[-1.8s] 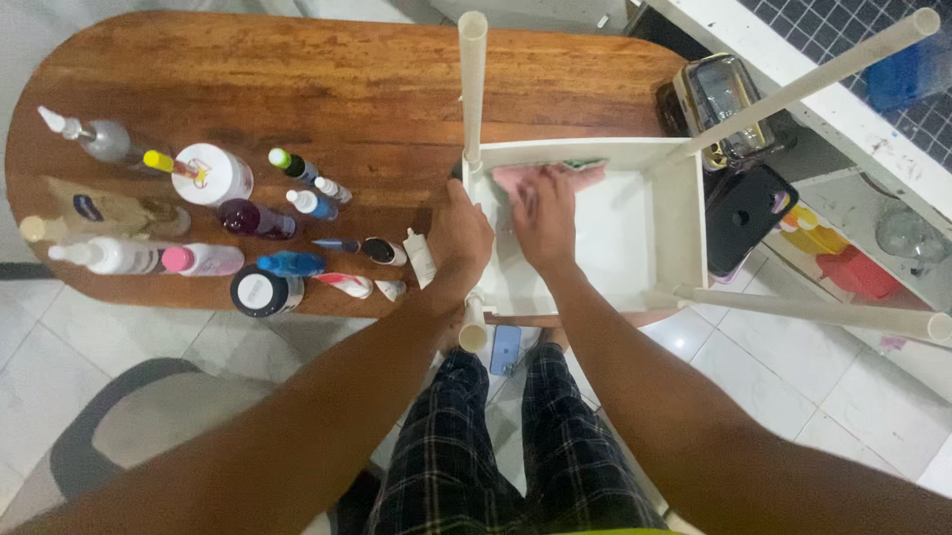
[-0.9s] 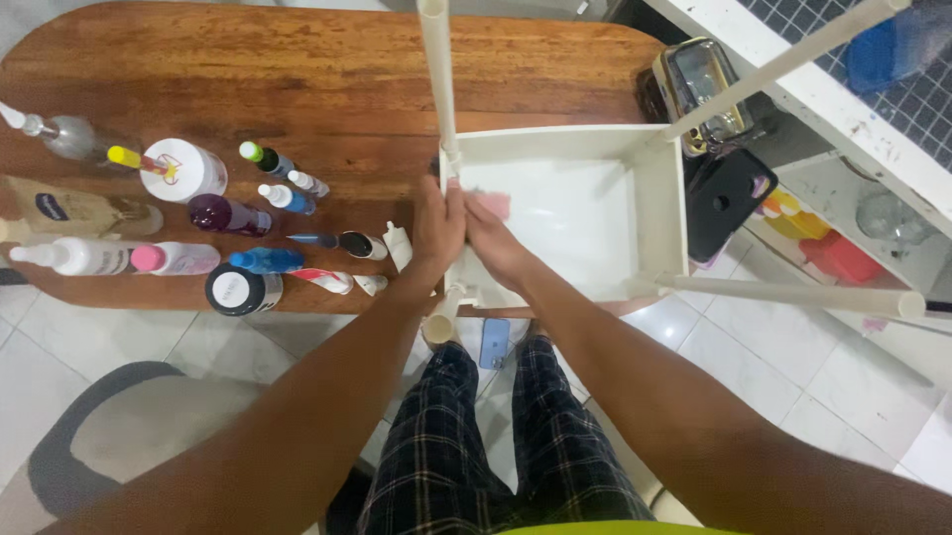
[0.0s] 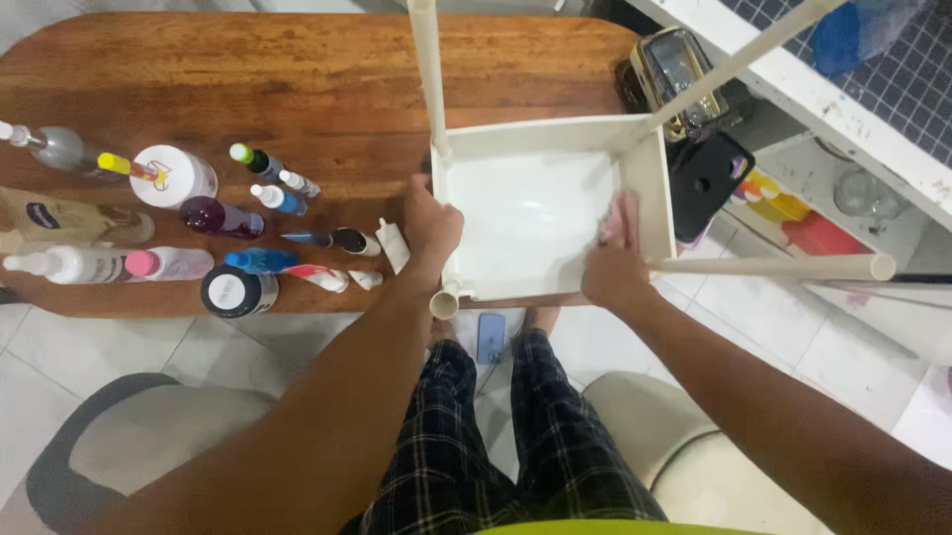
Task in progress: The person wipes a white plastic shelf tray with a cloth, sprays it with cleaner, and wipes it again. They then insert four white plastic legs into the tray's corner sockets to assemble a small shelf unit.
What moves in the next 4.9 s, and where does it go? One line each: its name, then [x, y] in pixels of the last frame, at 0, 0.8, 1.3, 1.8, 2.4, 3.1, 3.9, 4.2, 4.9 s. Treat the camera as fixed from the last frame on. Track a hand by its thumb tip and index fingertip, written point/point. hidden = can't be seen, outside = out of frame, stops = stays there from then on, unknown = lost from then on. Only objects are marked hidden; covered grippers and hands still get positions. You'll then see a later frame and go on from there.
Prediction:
pink and green cloth: [620, 223] [459, 221] [388, 185] [432, 194] [429, 251] [431, 203] outside [645, 64] [724, 95]
white plastic shelf tray with four legs: [550, 211] [551, 213] [540, 213] [556, 220] [542, 226] [552, 219] [556, 232] [556, 232] [530, 226]
left hand: [446, 206]/[435, 185] [432, 175]/[420, 175] [392, 195]/[399, 197] [422, 210]/[400, 211] [430, 261]/[463, 269] [425, 210]/[457, 224] outside [650, 75]/[621, 41] [684, 52]/[714, 55]
right hand: [588, 263]/[602, 248] [457, 240]/[437, 242] [405, 218]/[395, 222] [455, 236]/[449, 236] [434, 241]/[410, 246] [444, 245]/[443, 237] [823, 155]/[703, 130] outside/[898, 112] [637, 152]/[644, 178]

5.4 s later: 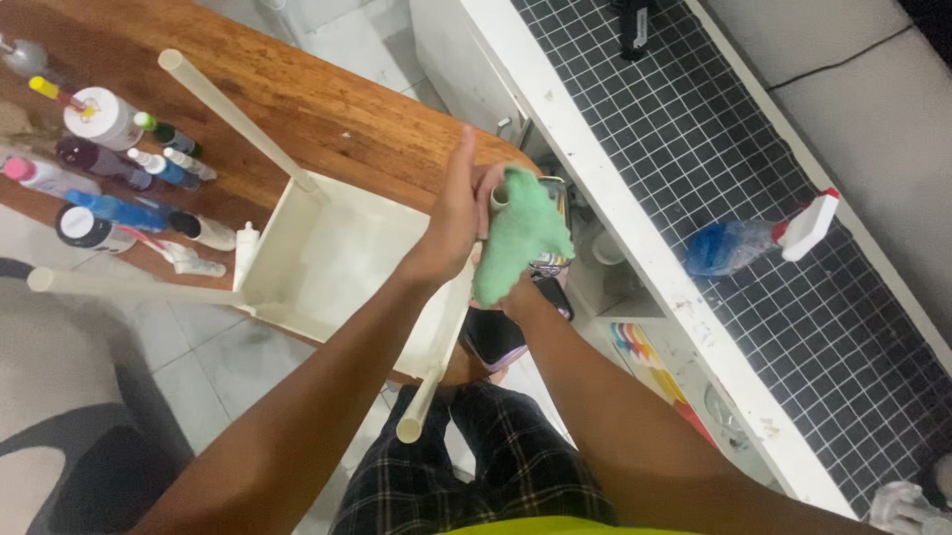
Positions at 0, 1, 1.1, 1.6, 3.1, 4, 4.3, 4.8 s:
pink and green cloth: [519, 235] [439, 189] hidden hidden [298, 254] [299, 295] [307, 335] [258, 337]
left hand: [461, 143]/[517, 195] [446, 182]/[438, 188] [456, 198]/[451, 199] [400, 192]/[401, 190] [300, 294]/[303, 283] [290, 295]/[310, 279] [285, 348]/[311, 337] [271, 332]/[270, 329]

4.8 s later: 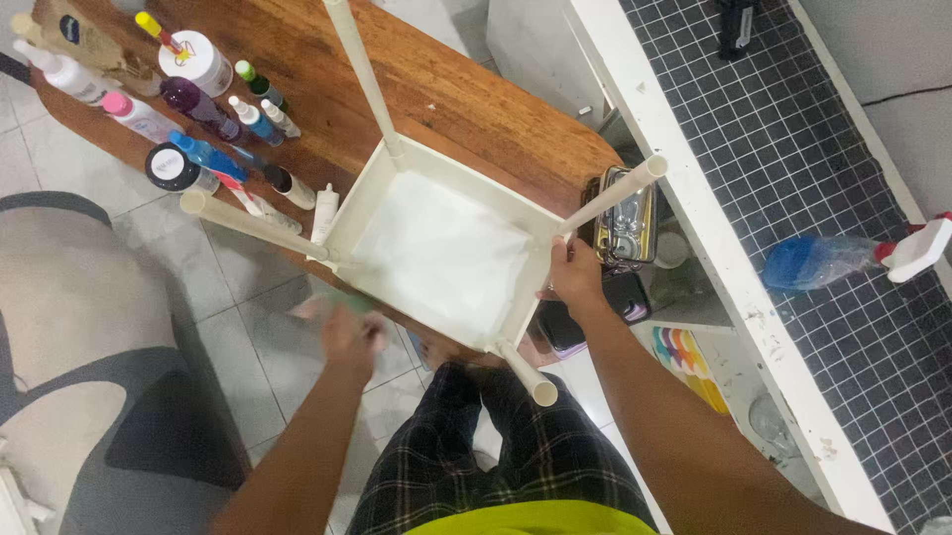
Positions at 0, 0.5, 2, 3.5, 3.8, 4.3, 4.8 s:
pink and green cloth: [339, 309] [450, 350] outside [739, 471] outside outside outside
white plastic shelf tray with four legs: [443, 248] [440, 234] [407, 197] stops
spray bottle of blue cleaner: [843, 259] [843, 259] hidden [889, 263] outside outside outside
left hand: [352, 305]/[350, 302] [466, 337]/[487, 338] outside [721, 503]/[709, 424] outside outside outside
right hand: [554, 240]/[550, 251] [554, 242]/[553, 237] outside [923, 242]/[944, 231] outside unknown

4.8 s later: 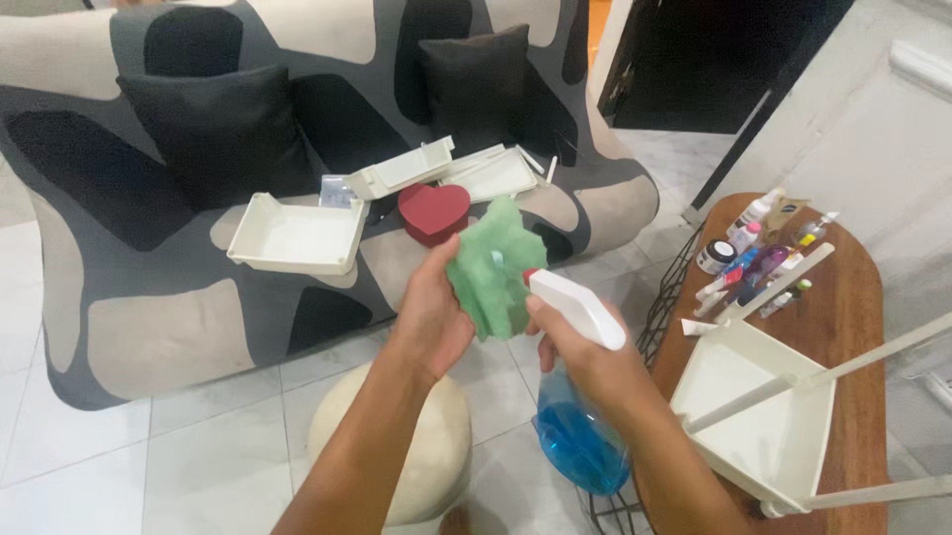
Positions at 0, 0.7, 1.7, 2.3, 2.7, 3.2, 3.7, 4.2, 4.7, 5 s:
pink and green cloth: [495, 270] [534, 316] [650, 443] [734, 476] [711, 479] [623, 415] [556, 305] [526, 232] [559, 142] [555, 118]
spray bottle of blue cleaner: [580, 394] [626, 476] outside hidden hidden hidden hidden hidden hidden hidden
left hand: [449, 234]/[496, 229] [506, 282]/[540, 283] [667, 436]/[660, 424] [750, 454]/[732, 446] [721, 443]/[713, 442] [630, 381]/[624, 382] [559, 297]/[556, 295] [518, 221]/[510, 225] [495, 182]/[485, 189] [468, 189]/[460, 195]
right hand: [531, 303]/[521, 290] [575, 366]/[564, 353] outside outside outside outside [631, 312]/[607, 316] [528, 217]/[515, 229] [567, 116]/[553, 135] [557, 98]/[546, 112]

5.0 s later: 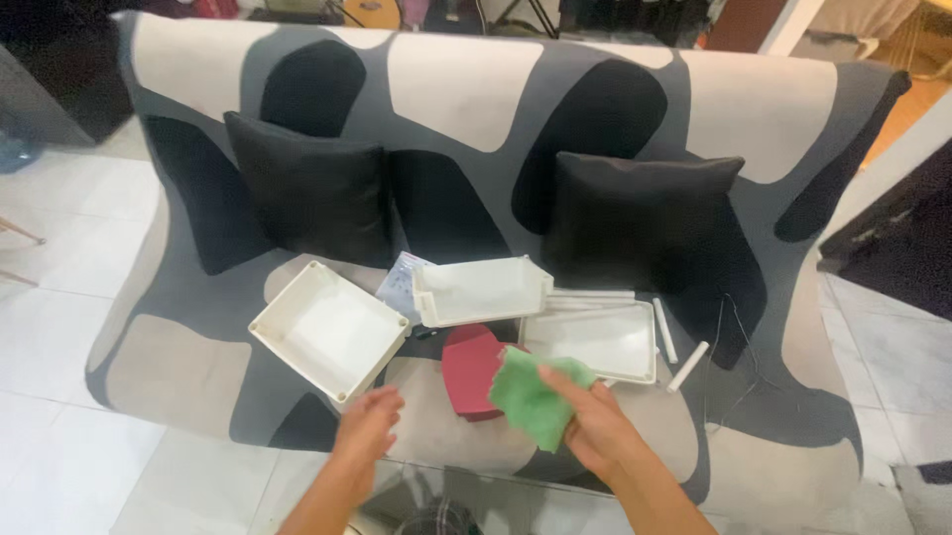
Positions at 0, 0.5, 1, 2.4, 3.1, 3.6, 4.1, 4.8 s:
pink and green cloth: [537, 395] [505, 378] [475, 365] [440, 183] [491, 227] [494, 243] [570, 314] [459, 302]
white plastic shelf tray without legs: [480, 291] [434, 278] [426, 260] [504, 234] [503, 269] [529, 289] [596, 407] [543, 304]
left hand: [396, 402]/[396, 393] [374, 285]/[371, 295] [389, 291]/[393, 296] [419, 239]/[431, 216] [424, 234]/[446, 245] [464, 249]/[488, 245] [503, 375]/[517, 335] [516, 265]/[529, 293]
right hand: [551, 372]/[537, 372] [523, 348]/[509, 359] [495, 343]/[487, 348] [404, 141]/[425, 189] [482, 208]/[472, 219] [513, 236]/[484, 236] [531, 300]/[566, 298] [453, 341]/[456, 329]

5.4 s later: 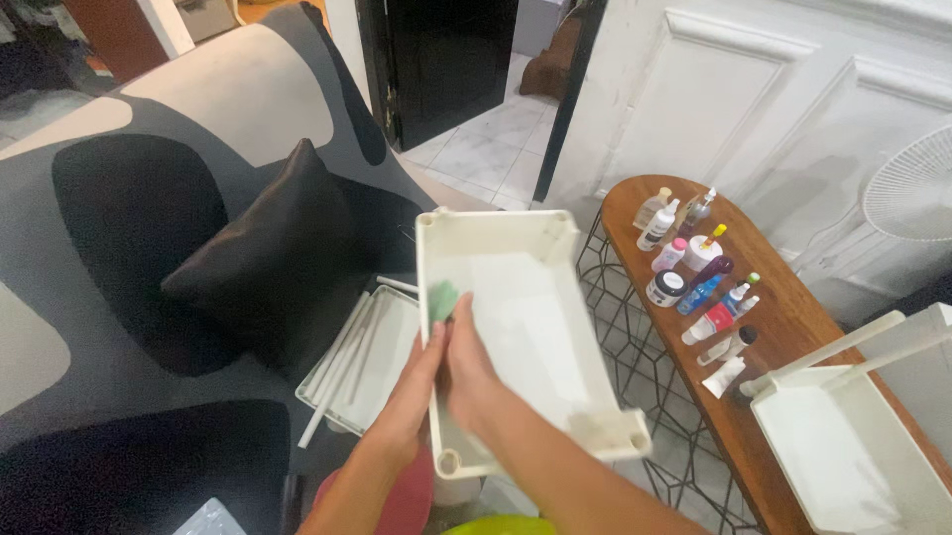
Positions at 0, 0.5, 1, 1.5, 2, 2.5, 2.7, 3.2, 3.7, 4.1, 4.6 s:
pink and green cloth: [443, 309] [435, 322] [419, 346] [522, 264] [515, 314] [485, 328] [534, 315] [560, 337] [519, 243] [539, 245] [540, 256]
white plastic shelf tray without legs: [518, 339] [504, 343] [489, 340] [476, 350] [520, 377] [510, 383] [486, 377] [475, 352] [491, 375] [490, 383] [491, 390]
left hand: [438, 331]/[438, 329] [425, 323]/[428, 312] [409, 321]/[411, 330] [406, 324]/[406, 321] [458, 359]/[439, 336] [433, 363]/[437, 354] [408, 355]/[412, 343] [398, 328]/[408, 318] [412, 361]/[411, 339] [420, 384]/[411, 341] [417, 411]/[413, 361]
right hand: [466, 296]/[426, 313] [454, 307]/[417, 333] [407, 351]/[401, 358] [510, 288]/[516, 269] [469, 312]/[513, 282] [457, 355]/[447, 320] [506, 352]/[483, 322] [572, 310]/[560, 325] [528, 287]/[538, 248] [552, 263]/[551, 250] [553, 268]/[564, 256]

